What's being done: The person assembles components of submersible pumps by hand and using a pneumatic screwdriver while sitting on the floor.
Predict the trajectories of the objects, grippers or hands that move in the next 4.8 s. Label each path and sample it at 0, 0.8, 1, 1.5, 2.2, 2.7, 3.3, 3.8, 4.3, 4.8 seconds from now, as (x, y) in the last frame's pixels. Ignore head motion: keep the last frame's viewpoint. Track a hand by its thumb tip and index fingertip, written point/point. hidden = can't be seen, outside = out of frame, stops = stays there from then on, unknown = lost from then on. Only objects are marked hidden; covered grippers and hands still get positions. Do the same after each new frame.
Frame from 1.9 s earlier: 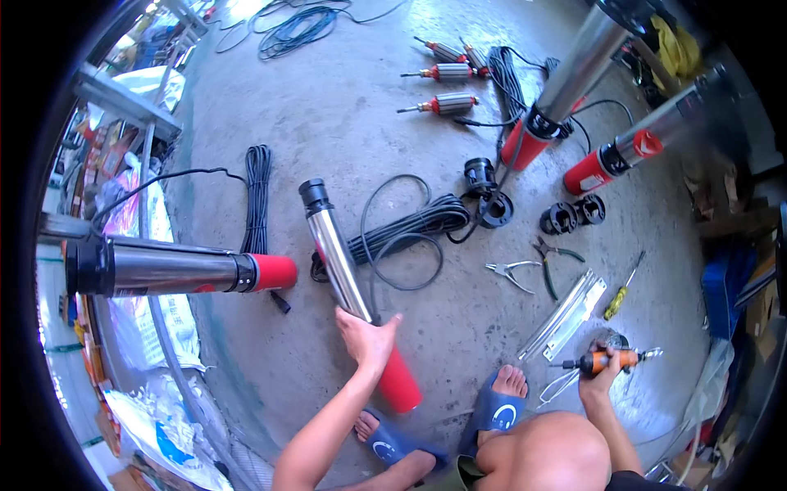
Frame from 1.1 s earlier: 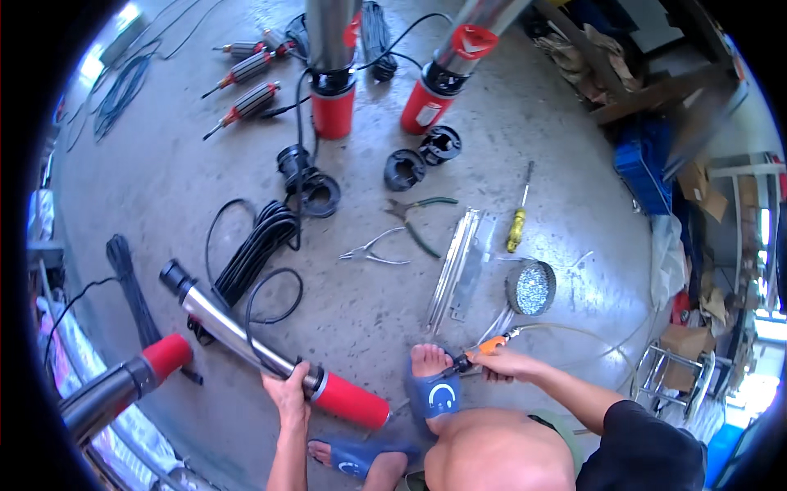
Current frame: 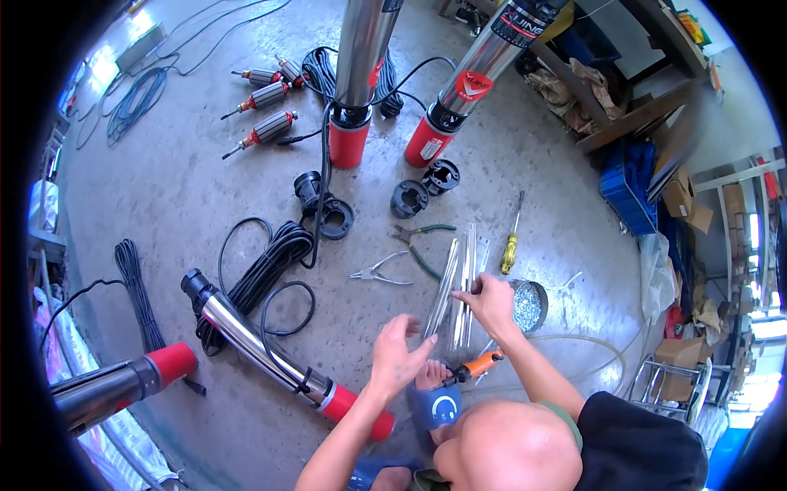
steel submersible pump with red base: (280, 362) (280, 362) (280, 362) (280, 362) (280, 362) (287, 347) (268, 348) (261, 349) stops
long steel cable guard strip: (465, 288) (376, 339) (379, 322) (325, 308) (275, 190) (225, 270) (206, 284) (253, 331) (255, 332) (259, 347)
left hand: (432, 339)/(417, 322) (368, 309)/(364, 305) (354, 292)/(354, 289) (347, 393)/(337, 397) (255, 314)/(253, 307) (207, 260)/(209, 258) (187, 255)/(196, 256) (188, 251)/(194, 259) (216, 296)/(200, 303) (225, 312)/(214, 319)
right hand: (457, 294)/(479, 293) (365, 307)/(368, 302) (359, 298)/(357, 292) (305, 312)/(316, 320) (243, 161)/(245, 176) (215, 287)/(224, 274) (206, 302)/(217, 288) (253, 333)/(251, 308) (247, 339)/(239, 303) (485, 270)/(486, 267)

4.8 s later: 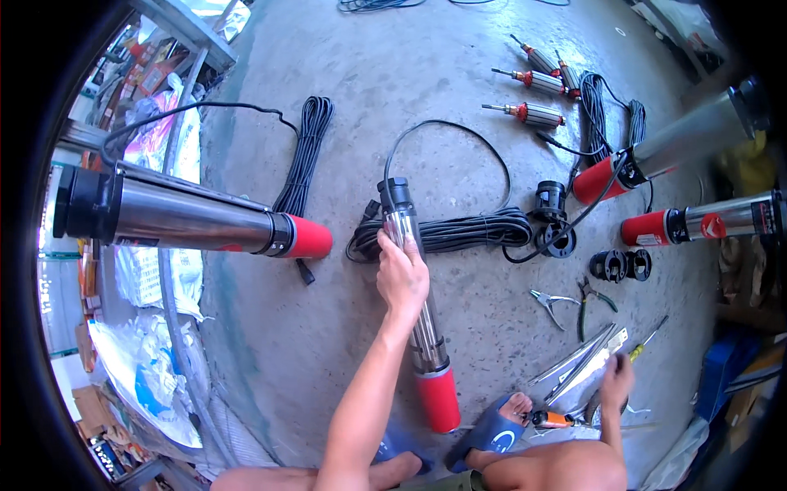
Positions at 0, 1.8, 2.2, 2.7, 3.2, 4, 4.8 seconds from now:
left hand: (408, 237)/(385, 232) (424, 235)/(387, 226) (424, 236)/(381, 220) (425, 237)/(384, 220) (420, 234)/(389, 212) (419, 233)/(386, 213) (406, 231)/(380, 209)
right hand: (613, 359)/(613, 357) (410, 213)/(409, 207) (427, 198)/(420, 192) (404, 215)/(397, 210) (457, 202)/(459, 194) (413, 216)/(413, 208) (546, 416)/(534, 419)

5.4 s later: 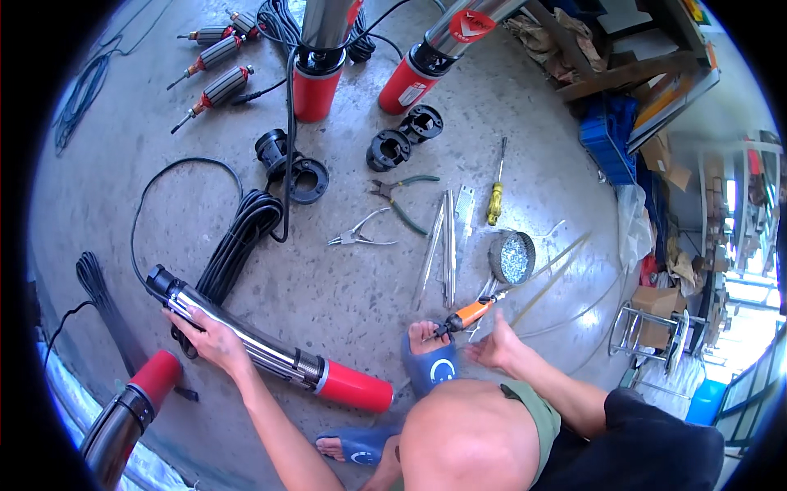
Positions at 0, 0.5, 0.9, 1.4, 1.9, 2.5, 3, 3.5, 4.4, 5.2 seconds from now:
orange pneumatic screwdriver: (469, 315) (500, 300) (266, 256) (147, 231) (153, 228) (165, 251) (154, 253) (148, 254) (134, 271) (668, 278)
long steel cable guard strip: (241, 334) (237, 333) (244, 333) (242, 331) (240, 328) (241, 328) (248, 324) (248, 323) (254, 319) (244, 329)
right hand: (491, 307)/(473, 339) (505, 276)/(505, 285) (248, 245)/(220, 135) (139, 258)/(129, 243) (143, 254)/(136, 238) (152, 274)/(142, 259) (144, 276)/(133, 260) (143, 279)/(133, 265) (139, 298)/(128, 291) (653, 257)/(663, 228)

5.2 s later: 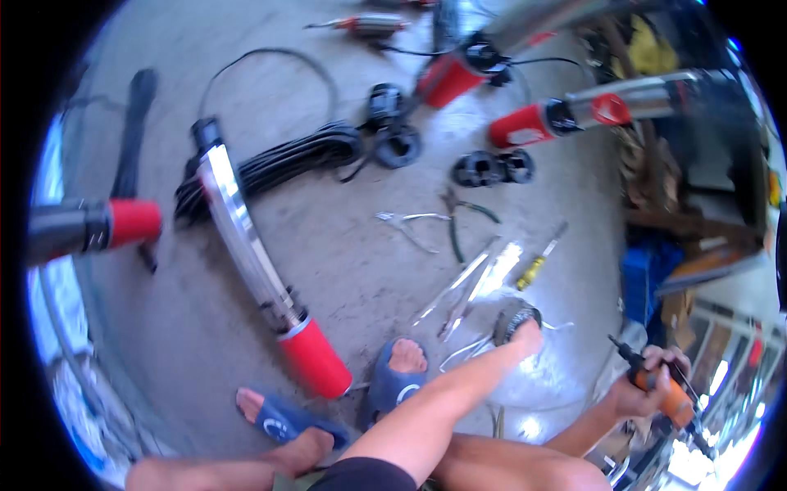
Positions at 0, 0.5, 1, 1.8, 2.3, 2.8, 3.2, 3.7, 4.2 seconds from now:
orange pneumatic screwdriver: (665, 393) (673, 361) (574, 330) (409, 372) (287, 347) (297, 352) (272, 364) (258, 377) (254, 396)
left hand: (529, 342)/(527, 340) (540, 337)/(534, 337) (347, 259)/(375, 257) (311, 282)/(330, 285) (287, 301)/(286, 321) (298, 303)/(299, 314) (298, 299)/(308, 300) (294, 306)/(297, 295) (201, 293)/(209, 285)
right hand: (660, 371)/(677, 351) (665, 350)/(684, 325) (547, 315)/(562, 267) (375, 343)/(389, 307) (292, 325)/(294, 301) (291, 324)/(296, 307) (285, 325)/(280, 313) (281, 328)/(268, 313) (274, 321)/(254, 309)

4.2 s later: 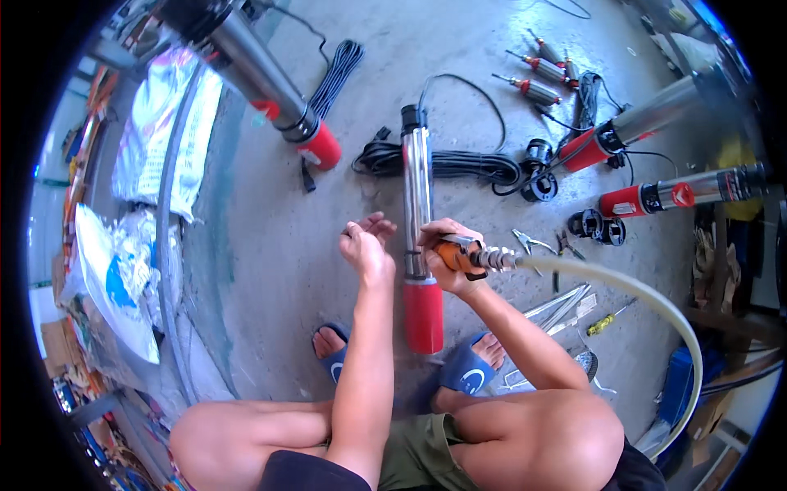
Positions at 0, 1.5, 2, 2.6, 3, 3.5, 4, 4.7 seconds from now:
steel submersible pump with red base: (418, 228) (409, 227) (412, 225) (385, 193) (327, 121) (340, 64) (376, 59) (342, 69)
orange pneumatic screwdriver: (456, 254) (507, 258) (526, 259) (600, 377) (574, 373) (585, 378) stops
long steel cable guard strip: (424, 199) (415, 201) (418, 201) (380, 165) (307, 106) (330, 45) (390, 57) (339, 60)
coiled black power cable: (440, 163) (440, 163) (440, 163) (440, 163) (440, 163) (440, 163) (426, 83) (428, 103)
left hand: (354, 221)/(363, 219) (384, 246)/(394, 256) (401, 233)/(393, 237) (416, 229)/(408, 217) (399, 140)/(372, 120) (393, 93)/(376, 82) (413, 105)/(377, 88) (399, 106)/(342, 96)
right hand: (433, 253)/(428, 235) (475, 252)/(484, 240) (496, 253)/(502, 234) (607, 371)/(592, 367) (586, 375)/(567, 377) (495, 218)/(503, 206) (439, 122)/(453, 103) (543, 155)/(558, 150)

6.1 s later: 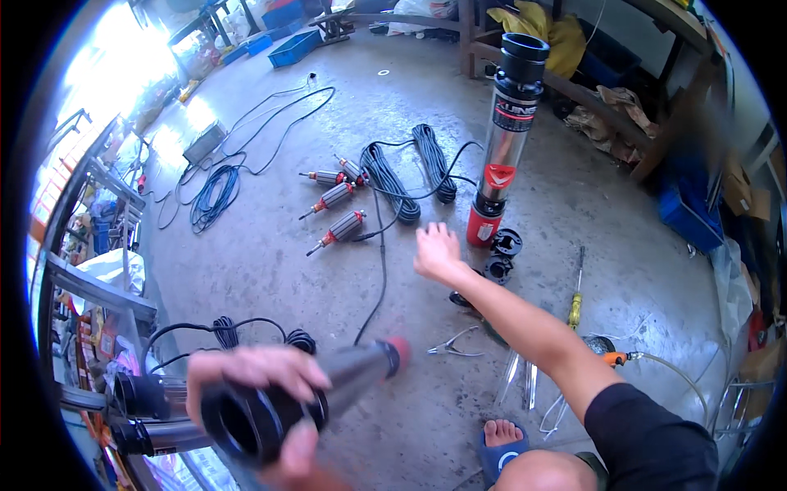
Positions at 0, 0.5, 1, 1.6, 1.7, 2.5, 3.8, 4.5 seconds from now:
steel submersible pump with red base: (338, 383) (333, 434) (343, 466) (358, 477) (354, 478) (332, 484) (346, 424) (321, 460)
coiled black power cable: (389, 182) (397, 196) (370, 285) (385, 339) stops
left hand: (315, 425)/(252, 366) outside outside outside outside outside outside/(200, 445) (334, 385)/(347, 352)
right hand: (423, 260)/(431, 238) (388, 222)/(396, 229) (435, 289)/(415, 304) (343, 259)/(347, 251) (348, 272)/(356, 260) (388, 399)/(378, 405) (570, 331)/(573, 313) (406, 369)/(393, 364)

